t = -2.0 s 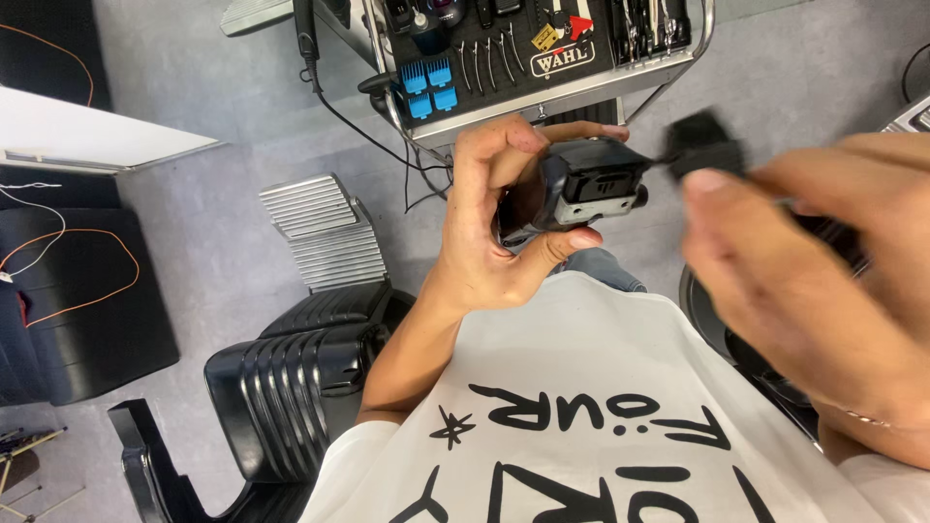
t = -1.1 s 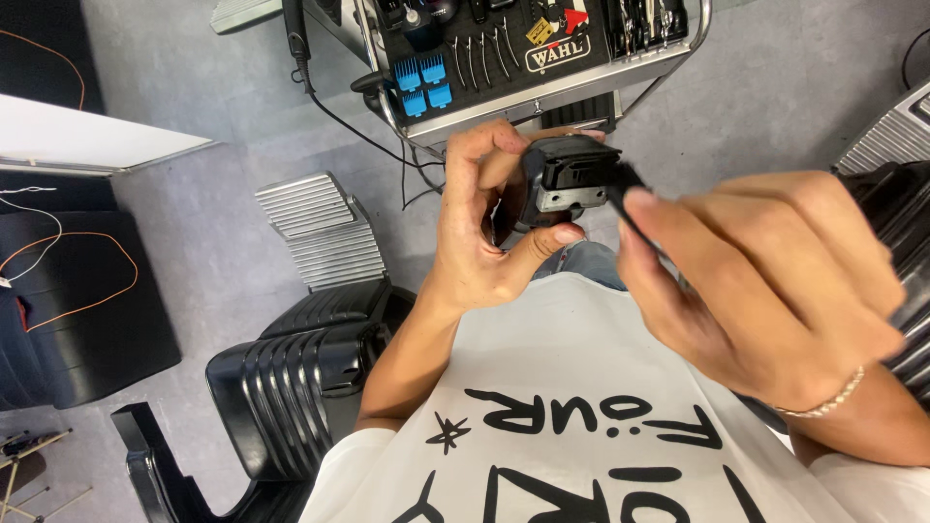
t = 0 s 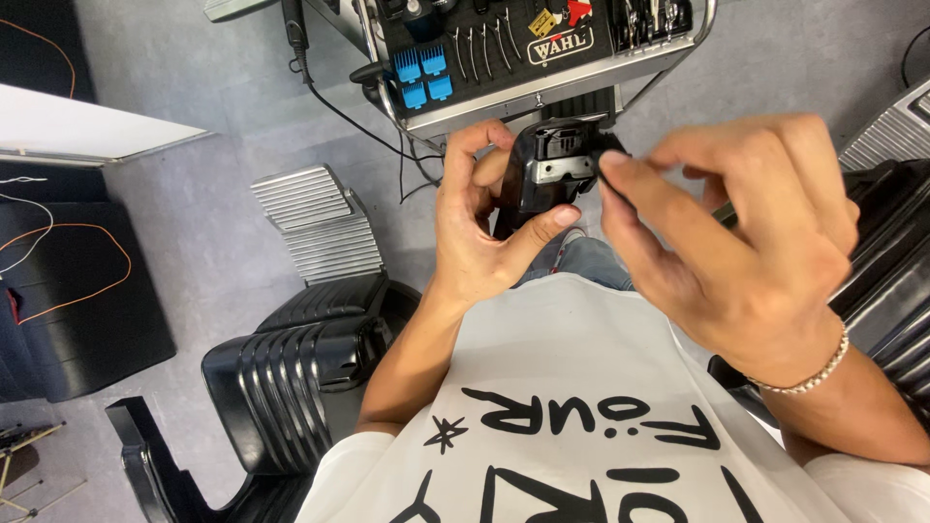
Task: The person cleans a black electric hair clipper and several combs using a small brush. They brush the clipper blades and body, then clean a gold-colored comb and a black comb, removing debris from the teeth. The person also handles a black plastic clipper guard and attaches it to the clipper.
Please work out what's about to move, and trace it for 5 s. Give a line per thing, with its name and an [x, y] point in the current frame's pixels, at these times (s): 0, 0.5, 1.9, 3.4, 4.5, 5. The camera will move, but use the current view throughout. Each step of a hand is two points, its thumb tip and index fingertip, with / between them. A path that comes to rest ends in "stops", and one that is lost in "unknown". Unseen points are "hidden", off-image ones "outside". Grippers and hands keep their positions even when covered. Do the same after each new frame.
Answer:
black electric hair clipper: [545, 174] [541, 185] [540, 180] [537, 169] [532, 166] [519, 193]
small black cleaning brush: [610, 157] [596, 165] [650, 147] [623, 152] [654, 143] [651, 141]
left hand: [571, 210]/[508, 147] [581, 212]/[509, 153] [571, 219]/[504, 155] [572, 203]/[494, 152] [556, 206]/[497, 139] [477, 164]/[529, 134]
right hand: [650, 169]/[647, 147] [623, 211]/[608, 193] [639, 190]/[643, 174] [619, 175]/[615, 146] [639, 164]/[651, 144] [638, 146]/[648, 126]

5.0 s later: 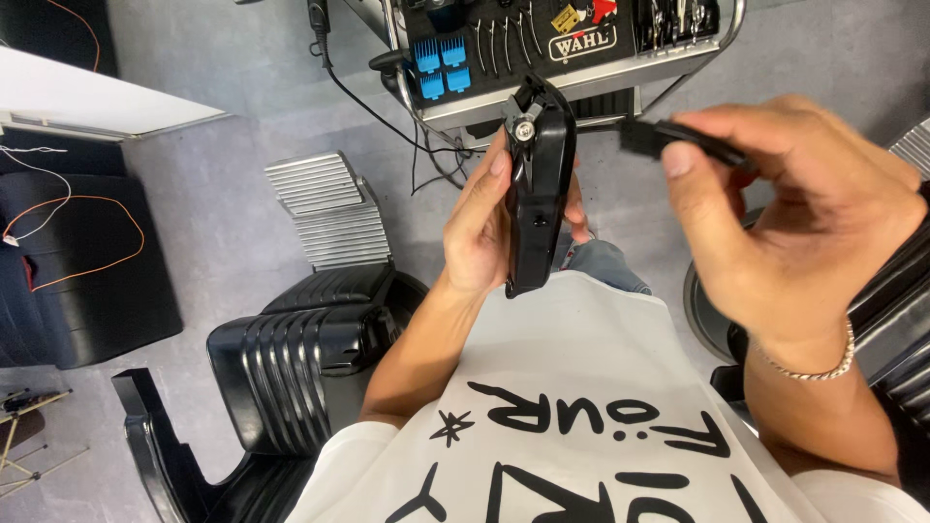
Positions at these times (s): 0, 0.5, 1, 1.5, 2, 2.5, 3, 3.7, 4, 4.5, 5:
black electric hair clipper: [539, 189] [553, 192] [557, 189] [563, 193] [574, 206] [578, 205] [575, 185] [568, 173] [555, 166] stops
small black cleaning brush: [683, 141] [605, 124] [635, 116] [664, 109] [680, 97] [733, 139] [693, 211] [707, 153] [673, 134] [630, 158] [638, 145]
left hand: [499, 156]/[553, 128] [516, 171]/[569, 154] [528, 166]/[571, 153] [549, 174]/[568, 120] [557, 178]/[586, 136] [562, 205]/[579, 140] [595, 206]/[543, 108] [596, 212]/[542, 114] [590, 208]/[534, 115] [587, 201]/[541, 121] [584, 195]/[550, 129]
right hand: [670, 146]/[681, 126] [618, 161]/[620, 139] [654, 143]/[653, 120] [611, 175]/[635, 136] [629, 153]/[651, 125] [740, 183]/[758, 168] [684, 202]/[723, 180] [692, 176]/[710, 153] [699, 159]/[701, 135] [670, 192]/[659, 157] [698, 164]/[668, 137]

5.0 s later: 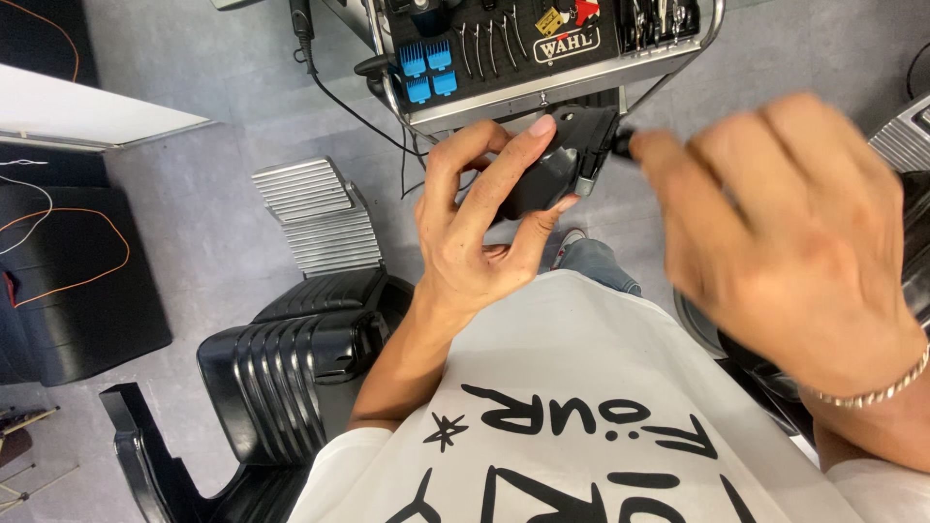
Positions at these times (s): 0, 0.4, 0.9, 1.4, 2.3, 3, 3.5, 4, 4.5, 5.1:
black electric hair clipper: [552, 164] [548, 162] [540, 166] [545, 165] [526, 172] [538, 163] [529, 168] [542, 179] [544, 173] [544, 166]
small black cleaning brush: [626, 142] [649, 119] [636, 127] [610, 168] [581, 171] [598, 142] [645, 157] [607, 189] [639, 156] [654, 149]
left hand: [575, 194]/[540, 128] [572, 196]/[537, 123] [567, 202]/[530, 120] [569, 201]/[538, 124] [559, 207]/[505, 131] [563, 196]/[518, 129] [547, 215]/[503, 130] [567, 229]/[526, 137] [569, 217]/[531, 133] [561, 211]/[525, 128]
right hand: [686, 160]/[656, 134] [683, 158]/[656, 128] [674, 160]/[649, 128] [654, 176]/[638, 142] [630, 200]/[611, 173] [628, 176]/[618, 147] [676, 161]/[657, 136] [620, 214]/[613, 193] [654, 183]/[639, 164] [662, 176]/[654, 155]

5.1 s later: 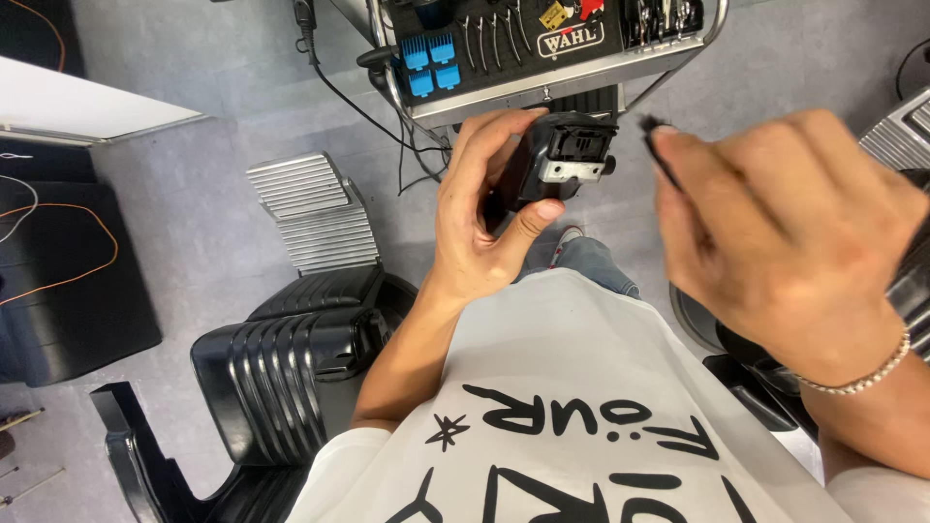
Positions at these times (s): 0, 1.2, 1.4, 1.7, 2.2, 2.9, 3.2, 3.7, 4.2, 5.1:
black electric hair clipper: [549, 163] [536, 161] [538, 161] [545, 166] [536, 163] [536, 157] [538, 160] [537, 162] [553, 161] [564, 189]
small black cleaning brush: [661, 145] [616, 157] [603, 142] [635, 126] [601, 180] [637, 147] [712, 158] [602, 174] [669, 144] [673, 174]
left hand: [566, 207]/[530, 125] [573, 198]/[529, 126] [572, 197]/[532, 128] [573, 205]/[535, 127] [571, 196]/[531, 123] [566, 191]/[517, 121] [551, 210]/[509, 123] [570, 203]/[524, 126] [540, 187]/[534, 144] [537, 209]/[556, 165]
right hand: [669, 172]/[662, 152] [615, 176]/[615, 142] [632, 168]/[627, 140] [662, 154]/[654, 122] [616, 171]/[614, 146] [643, 157]/[643, 131] [682, 174]/[694, 143] [629, 170]/[621, 154] [649, 155]/[657, 137] [663, 169]/[662, 149]

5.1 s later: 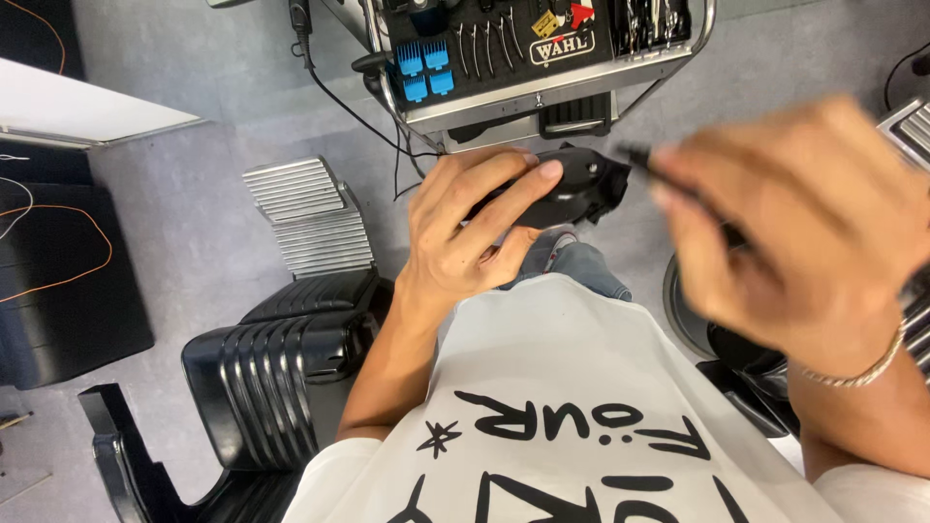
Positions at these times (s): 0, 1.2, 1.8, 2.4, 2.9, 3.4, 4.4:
black electric hair clipper: [559, 189] [533, 155] [527, 165] [532, 151] stops
small black cleaning brush: [668, 174] [639, 147] [603, 149] [637, 133] [602, 162] [639, 142] [612, 160]
left hand: [532, 209]/[551, 165] [555, 192]/[519, 115] [559, 199]/[522, 126] [540, 191]/[510, 115] [553, 191]/[518, 115] [542, 189]/[513, 112] [565, 184]/[519, 115]
right hand: [658, 170]/[657, 149] [650, 152]/[646, 129] [633, 150]/[630, 135] [636, 143]/[634, 124] [625, 155]/[624, 137] [672, 149]/[656, 128] [619, 165]/[621, 149]

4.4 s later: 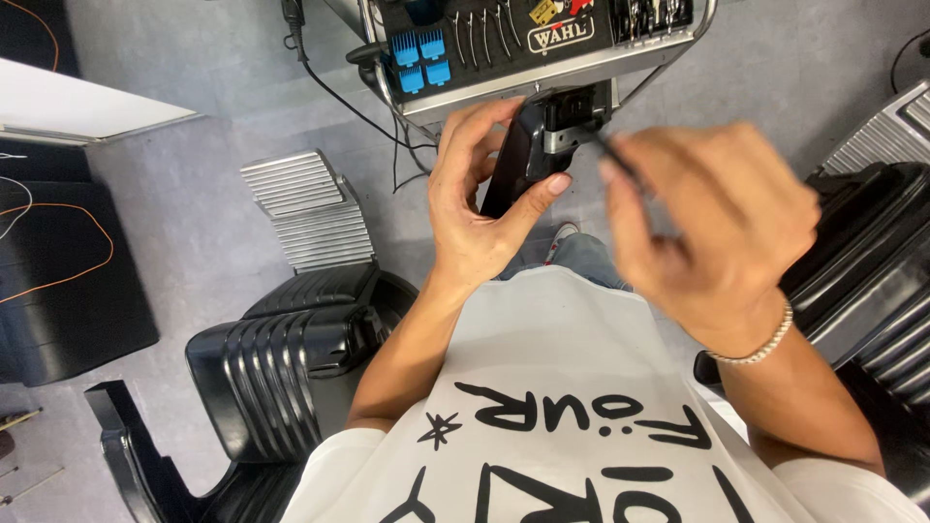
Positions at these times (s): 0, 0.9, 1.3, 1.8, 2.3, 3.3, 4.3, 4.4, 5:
black electric hair clipper: [538, 148] [490, 115] [504, 85] outside outside hidden hidden hidden hidden
small black cleaning brush: [613, 157] [652, 49] [572, 43] hidden hidden [518, 7] hidden hidden hidden
metal trolley drawer: [535, 84] [535, 84] [532, 82] [529, 80] [526, 78] [532, 75] [560, 79] stops
flat black comb: hidden hidden hidden hidden hidden [554, 111] [640, 118] [632, 124] [653, 97]
left hand: [565, 179]/[518, 109] [469, 84]/[489, 78] [521, 58]/[493, 52] outside/[538, 6] [552, 107]/[533, 82] [494, 73]/[531, 104] [584, 163]/[589, 101] [573, 167]/[573, 87] [605, 177]/[600, 152]
right hand: [621, 161]/[623, 145] [647, 62]/[654, 59] [582, 51]/[591, 50] [544, 27]/[560, 10] outside [569, 109]/[573, 97] [628, 145]/[626, 111] [633, 142]/[642, 102] [649, 136]/[637, 104]

